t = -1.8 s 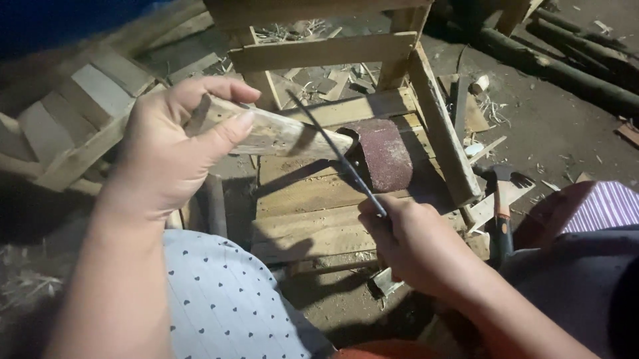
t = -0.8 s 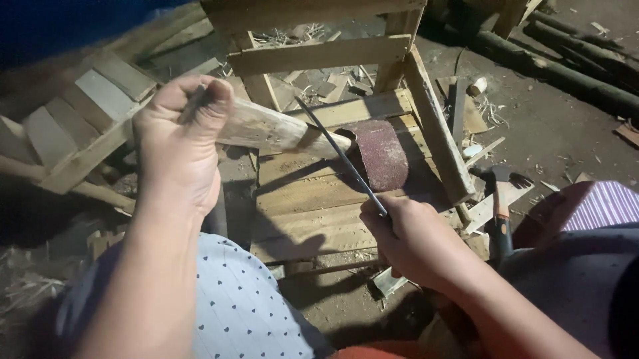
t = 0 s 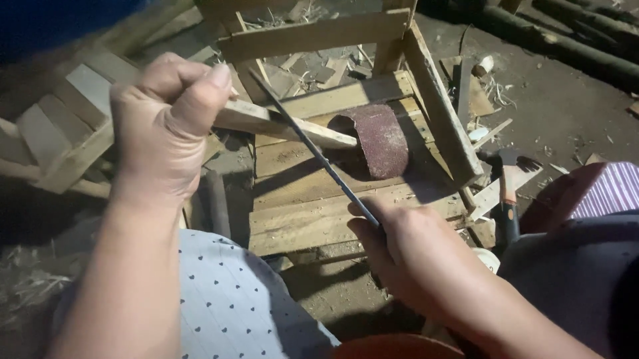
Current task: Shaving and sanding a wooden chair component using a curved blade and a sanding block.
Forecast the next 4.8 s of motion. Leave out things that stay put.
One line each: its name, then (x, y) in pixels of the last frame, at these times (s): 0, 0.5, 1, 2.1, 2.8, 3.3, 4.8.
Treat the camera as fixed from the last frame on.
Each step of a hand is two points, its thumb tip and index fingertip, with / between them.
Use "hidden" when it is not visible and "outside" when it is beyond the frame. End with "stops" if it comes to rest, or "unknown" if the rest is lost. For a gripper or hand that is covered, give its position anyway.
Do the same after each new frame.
curved hooked blade: (332, 173) (342, 169) (357, 161) (354, 164) (349, 172) (348, 170) (354, 173)
left hand: (219, 77)/(224, 94) (230, 85)/(234, 94) (229, 93)/(231, 98) (238, 93)/(242, 94) (241, 92)/(243, 95) (241, 102)/(241, 100) (231, 98)/(234, 104)
right hand: (362, 233)/(361, 228) (364, 223)/(372, 226) (367, 216)/(368, 243) (369, 221)/(370, 243) (371, 225)/(377, 232) stops

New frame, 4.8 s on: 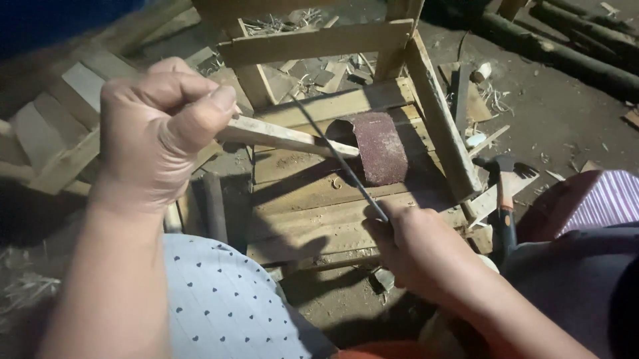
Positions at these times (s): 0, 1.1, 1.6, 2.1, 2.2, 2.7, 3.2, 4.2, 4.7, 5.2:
pale wooden slat: (273, 135) (265, 135) (263, 139) (266, 141) (268, 143) (263, 145) (266, 146) (263, 148) (262, 145) (263, 152)
curved hooked blade: (351, 175) (332, 185) (328, 187) (329, 189) (331, 189) (329, 192) (326, 194) (328, 191) (319, 195) (328, 193)
left hand: (225, 99)/(228, 105) (194, 41)/(222, 91) (197, 55)/(216, 101) (206, 64)/(225, 118) (213, 68)/(230, 123) (195, 64)/(214, 115) (207, 73)/(226, 127) (202, 78)/(213, 128) (201, 76)/(218, 121) (205, 86)/(218, 129)
right hand: (372, 229)/(377, 233) (358, 245)/(353, 247) (360, 249)/(361, 246) (361, 243)/(361, 245) (357, 245)/(361, 248) (357, 253)/(363, 250) (357, 252)/(357, 251) (356, 246)/(362, 256) (352, 259)/(356, 263) (360, 251)/(367, 255)

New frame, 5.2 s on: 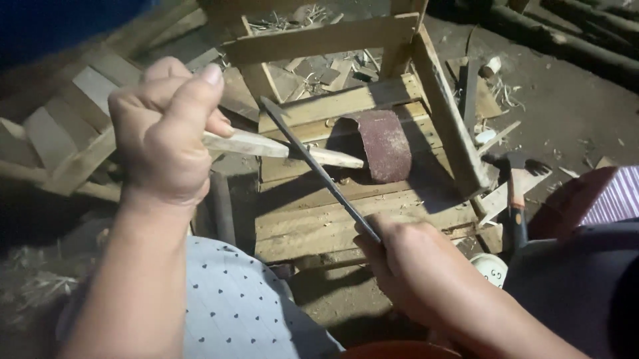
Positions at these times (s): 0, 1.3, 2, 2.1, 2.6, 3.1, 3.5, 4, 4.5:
curved hooked blade: (335, 189) (338, 188) (354, 181) (343, 187) (352, 182) (327, 192) (340, 187) (347, 187) (348, 185)
left hand: (211, 81)/(225, 125) (207, 83)/(224, 126) (206, 78)/(224, 120) (207, 78)/(224, 118) (204, 74)/(221, 114) (202, 72)/(221, 114) (199, 78)/(213, 118) (211, 80)/(226, 117) (203, 72)/(218, 110)
right hand: (367, 248)/(375, 251) (366, 241)/(373, 249) (377, 243)/(359, 245) (365, 240)/(374, 256) (368, 232)/(374, 256) (362, 255)/(373, 261) (368, 241)/(377, 253) (367, 238)/(376, 260) (367, 239)/(373, 261)

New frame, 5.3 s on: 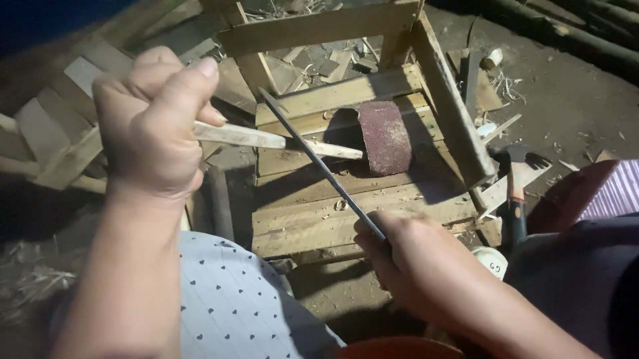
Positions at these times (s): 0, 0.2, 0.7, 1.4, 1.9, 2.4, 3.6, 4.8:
curved hooked blade: (338, 186) (343, 188) (342, 190) (328, 193) (340, 187) (354, 185) (330, 190) (371, 184)
right hand: (362, 238)/(372, 258) (367, 235)/(378, 253) (368, 245)/(374, 255) (364, 254)/(374, 261) (370, 251)/(374, 256) (370, 238)/(380, 266) (364, 253)/(369, 261) (389, 229)/(393, 248)

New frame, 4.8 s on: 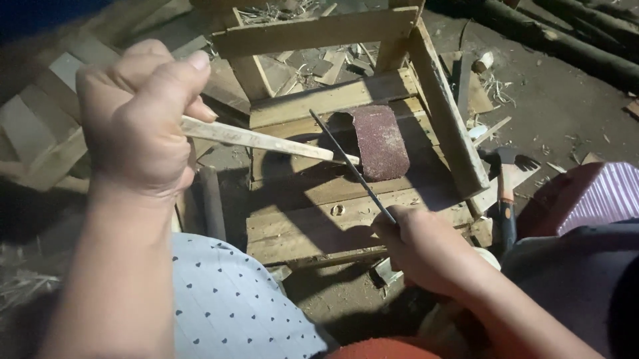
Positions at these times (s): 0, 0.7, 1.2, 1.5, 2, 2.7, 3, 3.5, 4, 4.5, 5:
pale wooden slat: (254, 139) (220, 172) (330, 172) (375, 136) (382, 145) (352, 171) (360, 147) (348, 161) (379, 143) (354, 152) (354, 196)
curved hooked blade: (364, 184) (378, 186) (437, 148) (394, 169) (322, 203) (387, 145) (344, 174) (417, 135) (322, 187) (439, 131) (441, 139)
left hand: (189, 66)/(196, 112) (9, 77)/(80, 171) (231, 203)/(266, 154) (307, 190)/(328, 179) (302, 200)/(325, 216) (273, 207)/(304, 189) (283, 185)/(313, 183) (265, 198)/(302, 191) (300, 194)/(320, 209) (271, 194)/(305, 177) (262, 234)/(301, 222)
right hand: (382, 230)/(385, 248) (400, 182)/(377, 200) (460, 146)/(432, 158) (424, 196)/(382, 181) (381, 268)/(362, 281) (417, 215)/(410, 227) (387, 245)/(378, 248) (442, 193)/(427, 204) (371, 264)/(380, 276) (458, 198)/(450, 206) (463, 184)/(450, 151)

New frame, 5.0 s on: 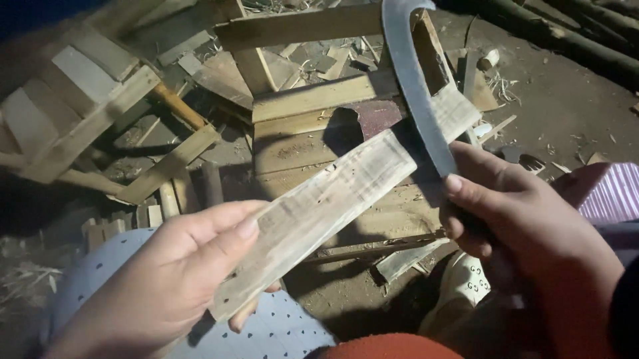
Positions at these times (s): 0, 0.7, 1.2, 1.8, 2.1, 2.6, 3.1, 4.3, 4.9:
pale wooden slat: (344, 194) (349, 188) (355, 140) (305, 189) (339, 176) (331, 189) (321, 185) (288, 190) (297, 178)
curved hooked blade: (431, 135) (402, 142) (335, 176) (465, 109) (353, 166) (350, 167) (446, 145) (394, 141) (369, 145)
left hand: (251, 236)/(292, 223) (265, 254)/(291, 260) (294, 185)/(300, 207) (232, 229)/(261, 219) (269, 211)/(304, 218) (266, 223)/(299, 221) (195, 258)/(242, 243) (217, 221)/(247, 219) (223, 210)/(251, 206)
right hand: (454, 181)/(441, 147) (434, 192)/(398, 149) (379, 248)/(361, 182) (476, 158)/(459, 119) (395, 227)/(372, 166) (388, 233)/(379, 173) (467, 196)/(456, 143) (427, 206)/(396, 190) (412, 220)/(380, 194)

